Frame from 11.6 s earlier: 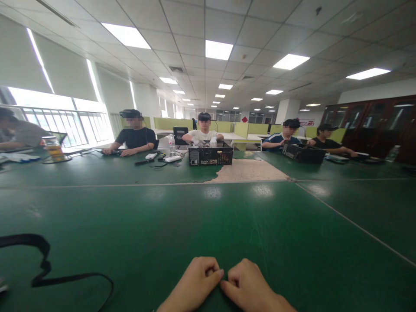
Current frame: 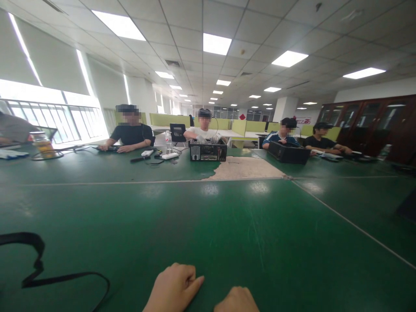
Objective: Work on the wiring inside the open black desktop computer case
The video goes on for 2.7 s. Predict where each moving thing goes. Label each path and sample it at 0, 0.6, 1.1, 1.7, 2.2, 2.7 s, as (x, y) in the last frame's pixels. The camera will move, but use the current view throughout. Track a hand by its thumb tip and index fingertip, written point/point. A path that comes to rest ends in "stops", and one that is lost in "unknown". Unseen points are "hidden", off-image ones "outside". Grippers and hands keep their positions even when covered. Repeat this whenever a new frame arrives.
open black computer case with grey power supply: hidden hidden outside (363, 223) (301, 254) (262, 255)
left hand: (200, 277)/(188, 292) (199, 276)/(188, 293) (202, 264)/(187, 284) (185, 244)/(172, 262) (228, 186)/(220, 197) (245, 289)/(248, 264)
right hand: outside outside (343, 243)/(334, 229) (344, 224)/(343, 214) (238, 265)/(224, 253) (255, 256)/(250, 253)

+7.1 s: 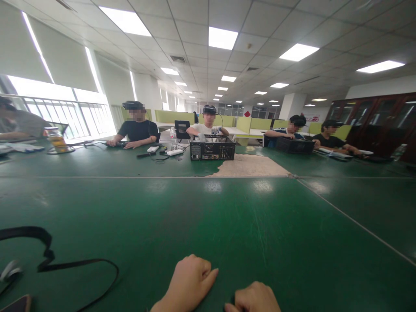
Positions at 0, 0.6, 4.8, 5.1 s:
left hand: (215, 270)/(200, 284) (215, 270)/(201, 284) (203, 256)/(195, 269) (203, 258)/(194, 271)
right hand: (229, 310)/outside (230, 311)/outside (224, 290)/(238, 297) (223, 293)/(234, 303)

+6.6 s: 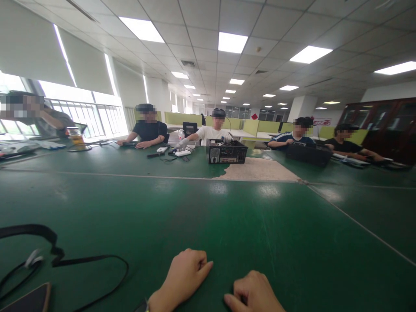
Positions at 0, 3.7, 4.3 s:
left hand: (209, 263)/(200, 275) (177, 262)/(183, 243) (210, 256)/(204, 265)
right hand: (230, 299)/(238, 310) (264, 251)/(257, 233) (237, 292)/(249, 295)

